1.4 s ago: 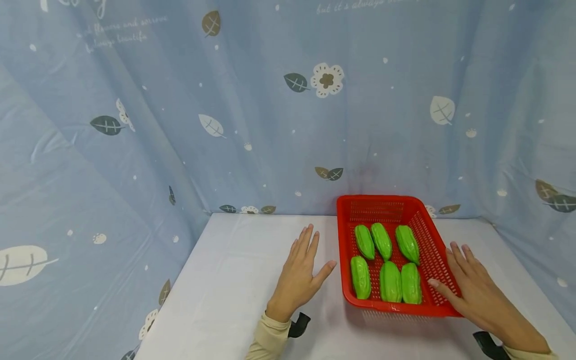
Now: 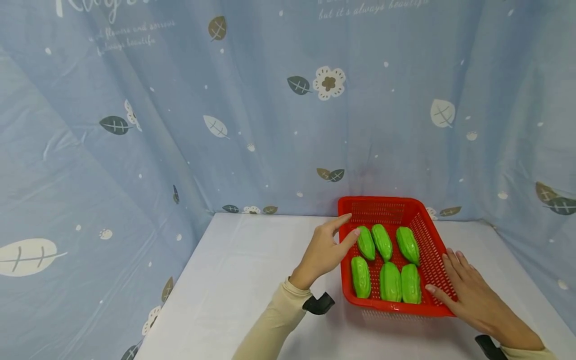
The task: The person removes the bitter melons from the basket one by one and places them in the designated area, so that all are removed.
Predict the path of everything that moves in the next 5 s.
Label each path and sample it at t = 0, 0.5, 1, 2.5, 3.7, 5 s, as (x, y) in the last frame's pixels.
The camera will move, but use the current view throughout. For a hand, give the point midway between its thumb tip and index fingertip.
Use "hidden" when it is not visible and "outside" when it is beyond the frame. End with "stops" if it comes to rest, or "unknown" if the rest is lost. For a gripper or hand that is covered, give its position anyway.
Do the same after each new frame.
green bitter melon: (366, 243) (366, 243) (366, 243) hidden (372, 242) (380, 240)
left hand: (356, 224) (370, 211) (376, 217) unknown

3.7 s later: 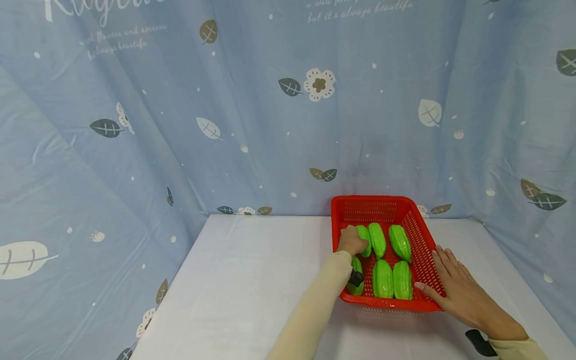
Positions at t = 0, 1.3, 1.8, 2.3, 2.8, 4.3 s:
green bitter melon: (364, 240) (371, 237) (371, 238) (365, 232) (356, 227) (319, 235)
left hand: (363, 244) (372, 243) (373, 241) (365, 234) (353, 229) (315, 237)

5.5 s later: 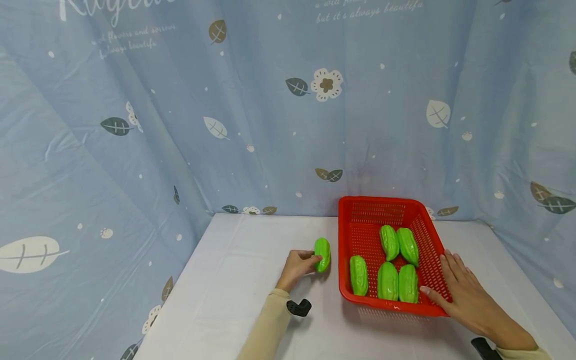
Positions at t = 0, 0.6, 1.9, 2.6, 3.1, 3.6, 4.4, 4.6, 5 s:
left hand: (317, 258) (319, 261) (319, 261) (313, 255) (309, 247) (313, 239) (328, 226) (335, 224) (350, 223)

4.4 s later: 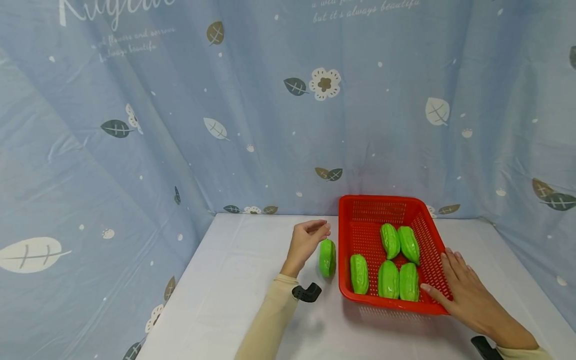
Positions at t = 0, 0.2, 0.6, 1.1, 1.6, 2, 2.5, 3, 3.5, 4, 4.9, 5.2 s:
left hand: (328, 225) (334, 223) (349, 221) (363, 220) (375, 225) (378, 232) (382, 246) (385, 260) (387, 266) stops

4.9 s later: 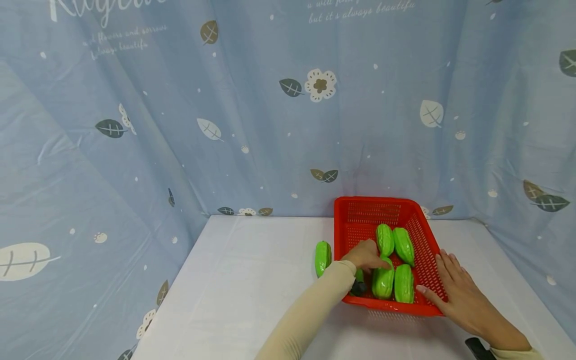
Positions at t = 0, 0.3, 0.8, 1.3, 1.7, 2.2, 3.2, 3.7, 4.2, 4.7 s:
green bitter melon: (383, 278) (382, 275) (380, 271) (379, 269) (379, 266) (377, 264) (370, 255) (363, 250) (354, 246) (344, 244)
left hand: (385, 269) (384, 267) (383, 265) (380, 262) (382, 261) (380, 256) (372, 245) (363, 240) (353, 237) (343, 234)

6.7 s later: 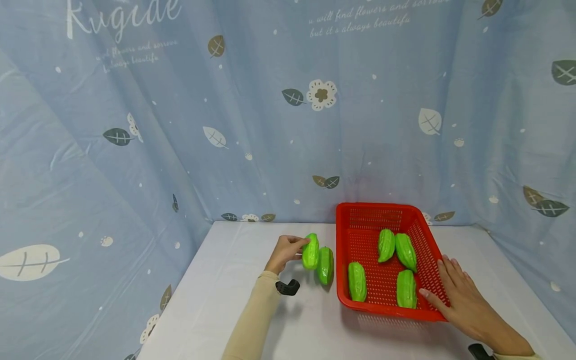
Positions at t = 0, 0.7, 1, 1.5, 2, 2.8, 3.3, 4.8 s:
green bitter melon: (311, 252) (308, 259) (308, 260) stops
left hand: (307, 243) (305, 249) (305, 251) (306, 252) (306, 253) (305, 254) (305, 254) (295, 238)

